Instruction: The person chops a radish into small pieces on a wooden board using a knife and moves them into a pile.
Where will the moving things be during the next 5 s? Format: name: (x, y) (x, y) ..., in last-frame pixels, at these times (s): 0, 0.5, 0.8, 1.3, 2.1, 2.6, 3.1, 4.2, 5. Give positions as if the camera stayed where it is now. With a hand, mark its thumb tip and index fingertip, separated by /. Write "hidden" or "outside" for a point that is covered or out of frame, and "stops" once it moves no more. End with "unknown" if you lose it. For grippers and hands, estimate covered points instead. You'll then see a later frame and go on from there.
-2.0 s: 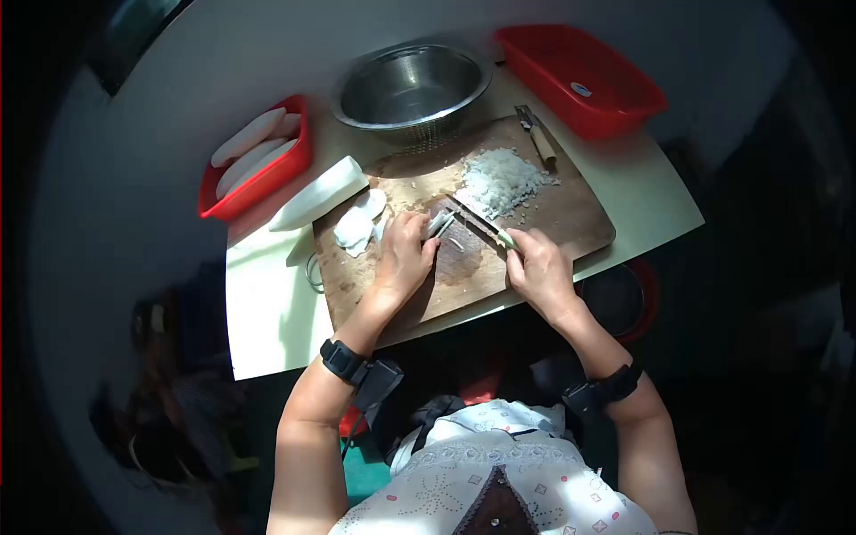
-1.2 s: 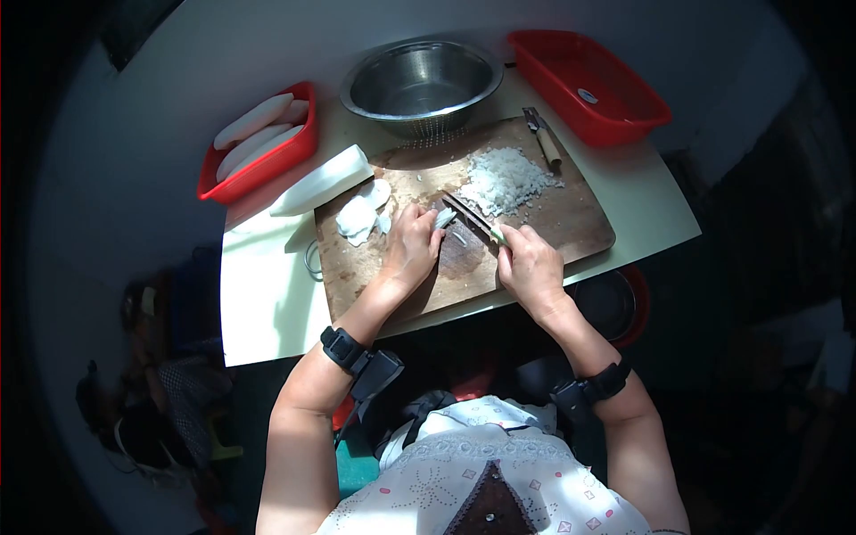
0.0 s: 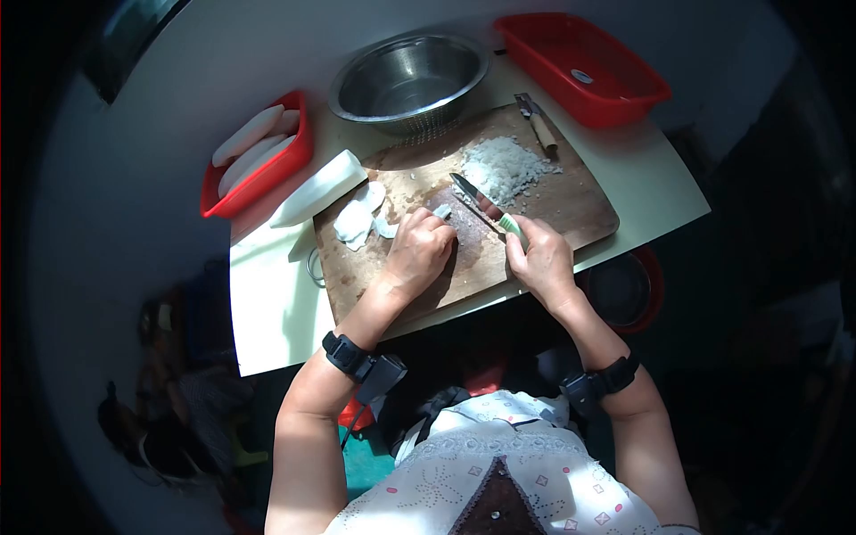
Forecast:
small knife with green handle: (491, 209) (490, 210) (479, 219) (471, 218) (470, 218) (462, 218) (464, 222) (469, 213) (463, 226)
left hand: (449, 240)/(452, 238) (442, 226)/(441, 216) (443, 230)/(430, 215) (438, 220)/(432, 220) stops
right hand: (511, 234)/(509, 219) (511, 238)/(511, 221) (503, 244)/(502, 224) (490, 250)/(483, 220) (489, 245)/(481, 218) (484, 245)/(475, 218) (488, 251)/(479, 222) stops

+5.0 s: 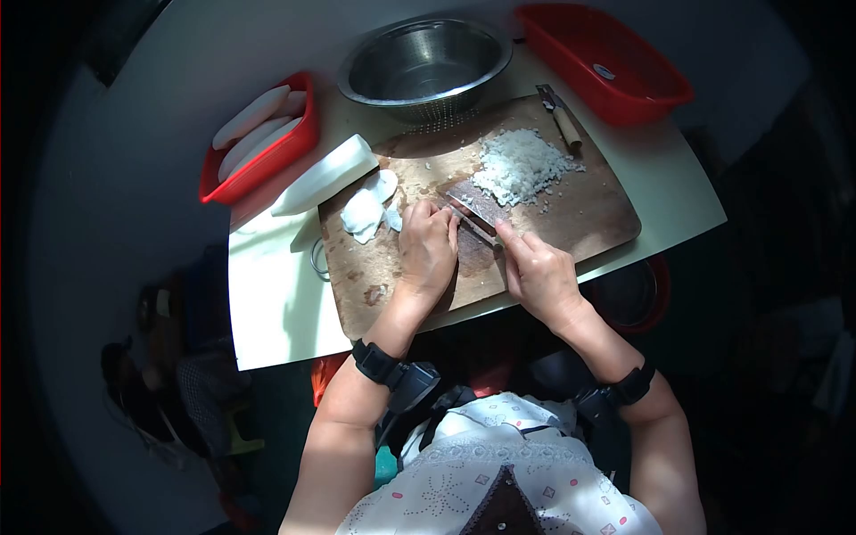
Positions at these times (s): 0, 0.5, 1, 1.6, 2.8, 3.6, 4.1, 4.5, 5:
small knife with green handle: (483, 223) (475, 222) (480, 223) (484, 221) (480, 228) (482, 225) (473, 232) (478, 223) (469, 234)
bundle of white radish strips: (455, 214) (453, 214) (449, 214) (450, 218) (449, 218) (449, 219) (446, 220) (446, 222) (441, 227)
left hand: (456, 217)/(450, 214) (455, 217)/(451, 214) (448, 219)/(446, 220) (448, 222)/(446, 219) (451, 223)/(444, 221) (448, 226)/(446, 220) stops
right hand: (507, 251)/(499, 220) (500, 254)/(491, 221) (504, 257)/(499, 226) (507, 255)/(503, 224) (506, 261)/(499, 228) (501, 258)/(496, 225) (501, 269)/(492, 234) (501, 259)/(496, 228) (498, 264)/(487, 234)

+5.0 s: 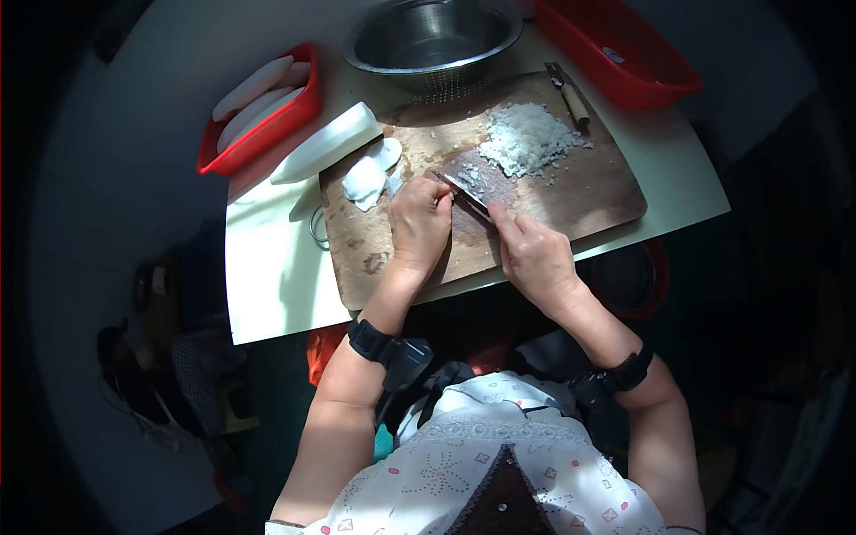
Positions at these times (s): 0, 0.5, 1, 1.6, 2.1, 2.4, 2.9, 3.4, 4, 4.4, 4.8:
left hand: (447, 195)/(443, 193) (444, 195)/(440, 194) (444, 197)/(442, 196) (440, 199)/(440, 196) (439, 203)/(440, 199) (437, 203)/(437, 197) (436, 199)/(436, 195) (411, 187)/(412, 182) (420, 196)/(414, 187) (437, 201)/(434, 197) (436, 201)/(434, 199)

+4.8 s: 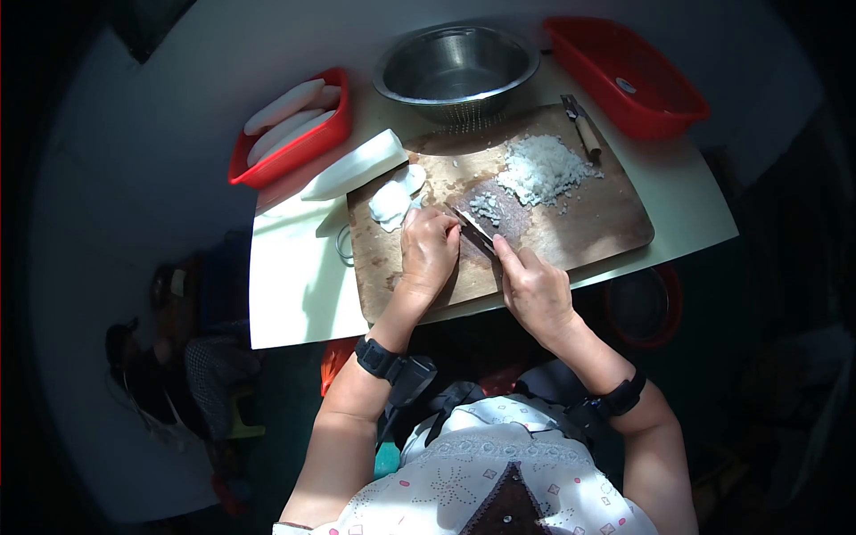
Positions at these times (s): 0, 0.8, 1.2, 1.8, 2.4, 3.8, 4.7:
small knife with green handle: (481, 234) (482, 236) (495, 234) (495, 235) (498, 248) (512, 219) (504, 225)
left hand: (455, 226)/(454, 224) (453, 227)/(451, 227) (452, 227)/(452, 226) (446, 231)/(450, 219) (438, 232)/(435, 224) (477, 221)/(479, 219) (478, 221)/(480, 221)
right hand: (507, 270)/(499, 238) (507, 268)/(501, 239) (513, 265)/(508, 235) (512, 271)/(510, 240) (520, 283)/(516, 251) (530, 251)/(529, 225) (526, 254)/(521, 229)

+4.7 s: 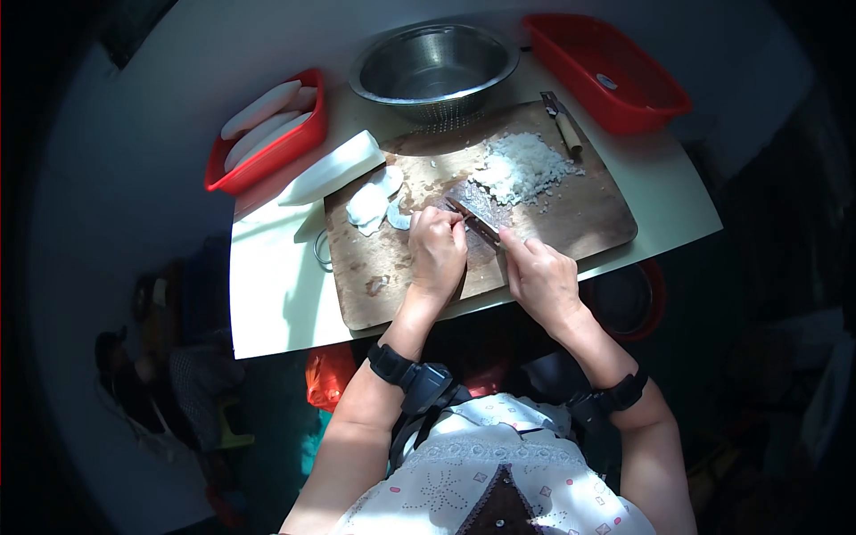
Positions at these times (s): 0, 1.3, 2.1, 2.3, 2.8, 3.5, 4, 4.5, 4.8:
small knife with green handle: (484, 226) (482, 230) (480, 230) (476, 229) (486, 227) (512, 199) (527, 186) (524, 191) (506, 216)
left hand: (458, 222)/(459, 223) (454, 225)/(458, 221) (452, 224)/(453, 223) (452, 225)/(455, 223) (437, 217)/(441, 202) (417, 220)/(416, 206) (485, 198)/(474, 198) (467, 204)/(460, 203) (463, 212)/(461, 206)
right hand: (508, 255)/(501, 230) (507, 260)/(504, 231) (507, 260)/(500, 233) (503, 259)/(497, 232) (509, 253)/(509, 224) (533, 224)/(534, 204) (543, 213)/(549, 194) (539, 218)/(543, 199) (525, 243)/(523, 219)

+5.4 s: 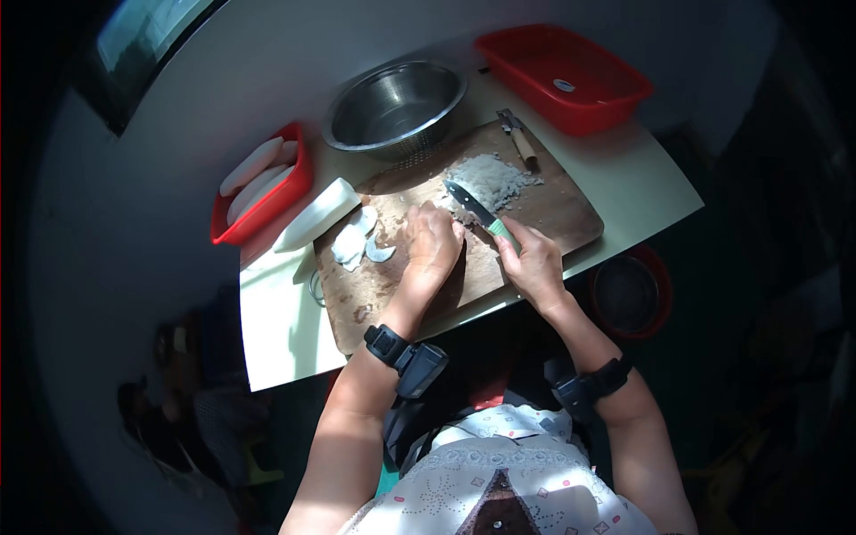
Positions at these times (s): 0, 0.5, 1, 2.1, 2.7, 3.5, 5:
small knife with green handle: (484, 215) (481, 217) (461, 240) (458, 233) (455, 230) (447, 245) (450, 231)
left hand: (453, 225)/(446, 227) (432, 234)/(432, 229) (434, 239)/(431, 234) (430, 243)/(430, 238) (430, 244)/(430, 237) (415, 241)/(416, 236) (377, 264)/(380, 256)
right hand: (499, 237)/(504, 220) (498, 238)/(502, 219) (484, 259)/(479, 243) (478, 256)/(475, 236) (475, 253)/(471, 233) (471, 263)/(465, 243) (475, 252)/(465, 233)

